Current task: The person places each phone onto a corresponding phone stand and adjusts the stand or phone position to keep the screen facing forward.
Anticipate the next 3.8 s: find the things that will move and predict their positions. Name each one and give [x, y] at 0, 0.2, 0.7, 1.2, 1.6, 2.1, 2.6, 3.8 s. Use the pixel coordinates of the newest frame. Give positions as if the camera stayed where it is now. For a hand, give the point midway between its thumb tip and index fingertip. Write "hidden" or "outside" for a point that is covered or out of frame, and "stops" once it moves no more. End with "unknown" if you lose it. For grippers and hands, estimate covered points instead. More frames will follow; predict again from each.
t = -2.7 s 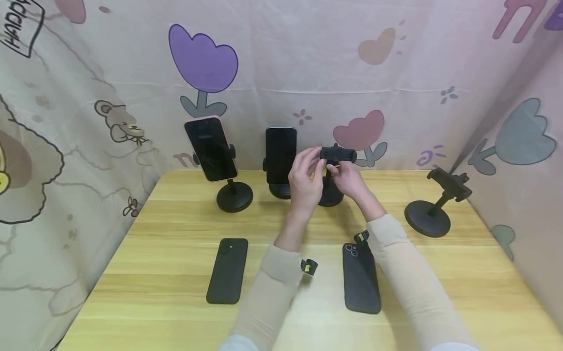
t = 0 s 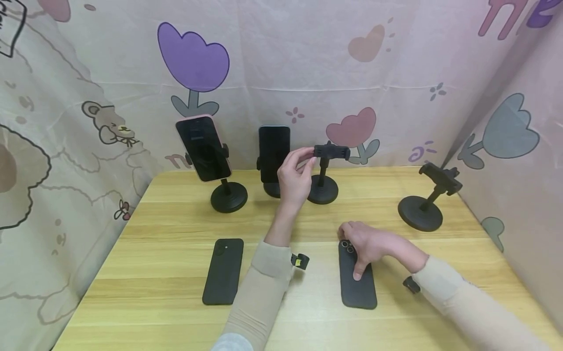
black dual-camera phone: [357, 274] [357, 275] [356, 267] [343, 241] [336, 208] [323, 184] [319, 170] [335, 165]
left hand: [310, 153] [310, 153] [310, 153] [310, 154] [307, 150] [305, 163] [309, 170] [325, 170]
right hand: [343, 261] [343, 260] [342, 250] [340, 222] [341, 193] [334, 170] [332, 159] [347, 152]

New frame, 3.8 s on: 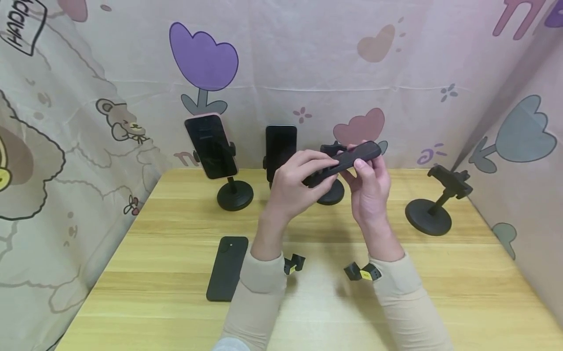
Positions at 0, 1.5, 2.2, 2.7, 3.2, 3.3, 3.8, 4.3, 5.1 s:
black dual-camera phone: [341, 164] [337, 155] [339, 160] [344, 162] [341, 146] [341, 146] [340, 140] [355, 118] [356, 118]
left hand: [331, 169] [320, 163] [316, 160] [315, 163] [313, 153] [313, 153] [312, 146] [310, 145] [319, 151]
right hand: [354, 152] [339, 160] [346, 162] [348, 159] [335, 159] [334, 157] [335, 150] [350, 128] [353, 126]

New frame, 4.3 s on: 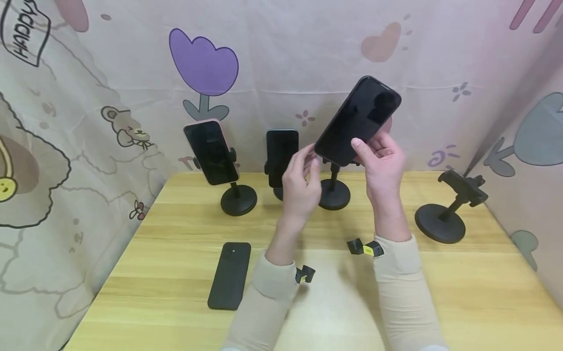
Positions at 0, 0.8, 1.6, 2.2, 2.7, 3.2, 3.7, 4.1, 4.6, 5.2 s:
black dual-camera phone: [358, 121] [360, 121] [358, 125] [359, 126] [359, 126] [357, 128] [354, 128] [352, 128] [350, 127] [347, 128]
left hand: [311, 150] [322, 155] [321, 157] [322, 158] [320, 158] stops

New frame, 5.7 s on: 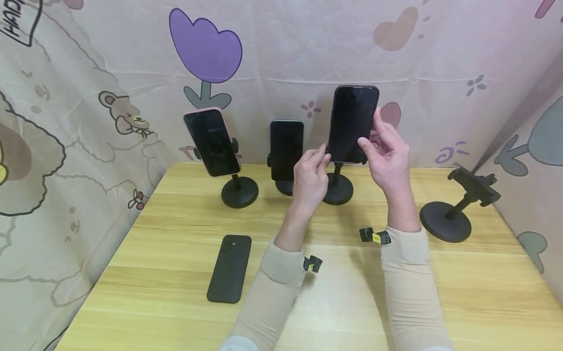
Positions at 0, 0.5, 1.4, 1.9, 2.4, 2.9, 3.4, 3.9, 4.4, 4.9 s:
black dual-camera phone: [353, 124] [354, 122] [355, 123] [355, 126] [353, 128] [352, 127] [352, 128] [352, 130] [348, 137] [345, 141]
right hand: [363, 123] [369, 117] [368, 123] [367, 125] [366, 129] [369, 116] [366, 120] [366, 124] [361, 131] [360, 136]

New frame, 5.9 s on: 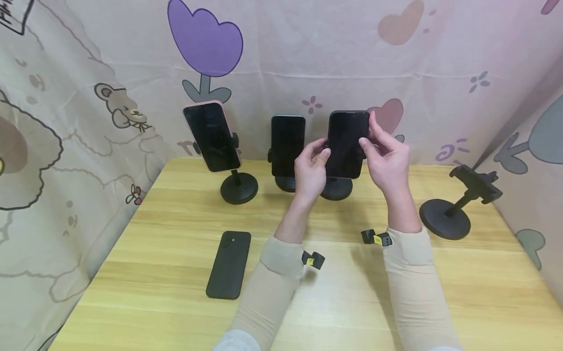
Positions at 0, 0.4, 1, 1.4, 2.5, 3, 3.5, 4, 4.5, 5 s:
black round-base phone stand: [457, 205] [457, 205] [457, 205] [457, 205] [459, 206] [458, 206] [432, 200] [394, 194] [382, 193] [383, 195]
left hand: [324, 143] [325, 143] [325, 143] [325, 142] [325, 144] [325, 144] [325, 144] [325, 144] [324, 137] [298, 142]
right hand: [362, 126] [368, 122] [430, 129] [480, 158] [473, 195] [470, 194] [437, 185] [397, 181] [386, 180] [386, 179]

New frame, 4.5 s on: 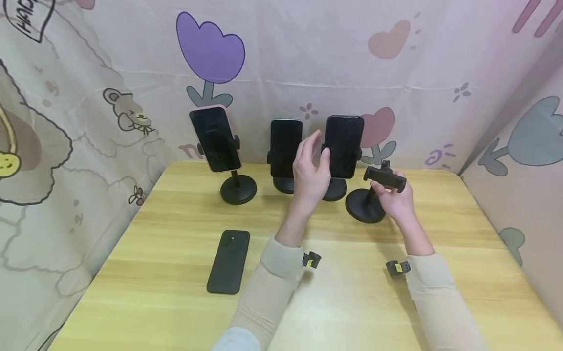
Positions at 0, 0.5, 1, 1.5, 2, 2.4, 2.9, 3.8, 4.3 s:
black phone in matte case: [229, 261] [229, 261] [229, 261] [229, 261] [232, 262] [231, 261] [241, 245] [306, 188] [335, 179]
left hand: [320, 140] [296, 143] [257, 170] [237, 213] [233, 243] [233, 246] [241, 228] [302, 184] [329, 175]
right hand: [378, 181] [378, 180] [379, 177] [380, 177] [379, 177] [378, 176] [386, 173] [418, 144] [383, 160]

